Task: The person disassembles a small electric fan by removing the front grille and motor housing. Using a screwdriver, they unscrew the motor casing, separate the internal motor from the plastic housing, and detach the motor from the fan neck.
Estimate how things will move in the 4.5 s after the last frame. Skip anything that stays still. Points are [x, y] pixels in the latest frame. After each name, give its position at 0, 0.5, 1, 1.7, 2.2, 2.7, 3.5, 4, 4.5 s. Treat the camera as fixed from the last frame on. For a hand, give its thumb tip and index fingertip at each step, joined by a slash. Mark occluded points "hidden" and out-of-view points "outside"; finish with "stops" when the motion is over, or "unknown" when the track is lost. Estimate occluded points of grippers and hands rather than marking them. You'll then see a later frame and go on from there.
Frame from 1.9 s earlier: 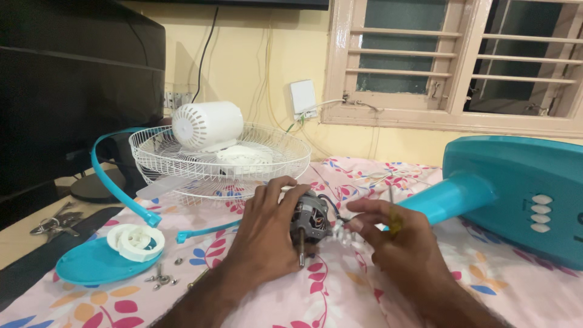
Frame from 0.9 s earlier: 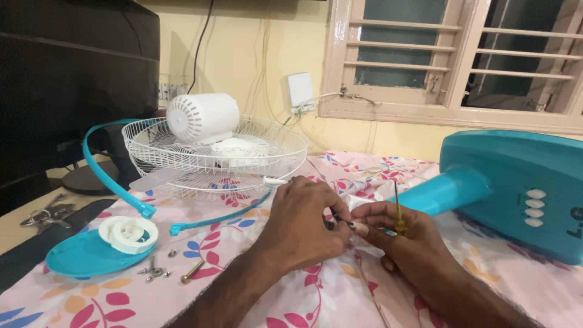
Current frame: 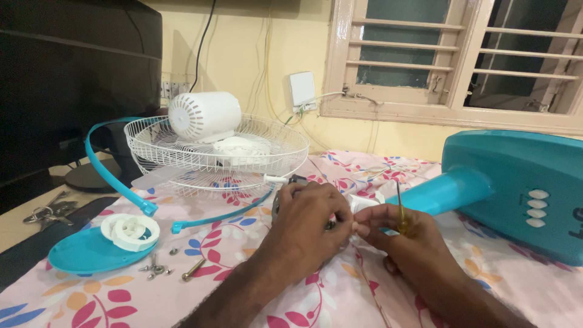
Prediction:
yellow-handled screwdriver: [403, 217] [392, 217] [402, 220] [404, 218] [402, 229] [403, 217] [406, 217] [401, 215] [400, 215]
left hand: [348, 228]/[345, 227] [338, 224]/[342, 214] [349, 235]/[348, 234] [344, 227]/[338, 228] [352, 233]/[342, 229] [346, 231]/[341, 228] [345, 230]/[343, 225] [350, 230]/[349, 224] [348, 227]/[348, 221]
right hand: [358, 227]/[358, 227] [357, 225]/[359, 223] [365, 237]/[361, 236] [363, 227]/[358, 221] [352, 231]/[355, 234] [359, 226]/[349, 229] [361, 233]/[347, 233] [358, 229]/[354, 226] [358, 229]/[352, 227]

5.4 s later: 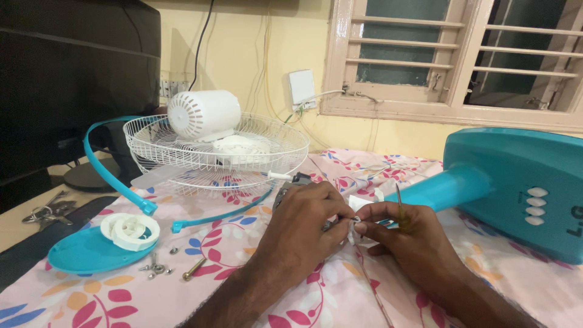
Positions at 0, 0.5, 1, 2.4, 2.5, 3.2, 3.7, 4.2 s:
yellow-handled screwdriver: [401, 213] [403, 213] [414, 210] [390, 221] [384, 222] [413, 208] [420, 207] [449, 201]
left hand: [349, 226]/[348, 219] [348, 225]/[348, 218] [349, 218]/[351, 211] [348, 218]/[350, 213] [348, 217]/[350, 211] [325, 187]/[323, 189] [293, 224]/[309, 186] [286, 192]/[274, 221]
right hand: [361, 225]/[357, 223] [360, 224]/[358, 222] [363, 222]/[361, 213] [358, 218]/[357, 215] [361, 216]/[362, 213] [381, 215]/[383, 207] [387, 213]/[391, 211] [410, 202]/[412, 207]

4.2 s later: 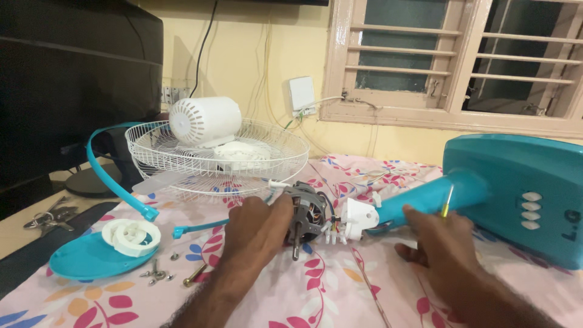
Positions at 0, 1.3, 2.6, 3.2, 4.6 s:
yellow-handled screwdriver: [446, 206] [477, 227] [442, 202] [376, 251] [464, 237]
grey metal fan motor: [303, 212] [297, 205] [304, 166] [316, 183] [321, 178]
teal fan base with neck: [501, 192] [526, 221] [498, 200] [504, 220] [506, 214]
left hand: [286, 197]/[273, 226] [322, 213]/[297, 228] [300, 160]/[302, 165] [297, 198]/[286, 199] [539, 327]/[462, 230]
right hand: [408, 206]/[411, 211] [434, 203]/[438, 225] [414, 175]/[429, 201] [358, 207]/[373, 217] [430, 188]/[405, 171]

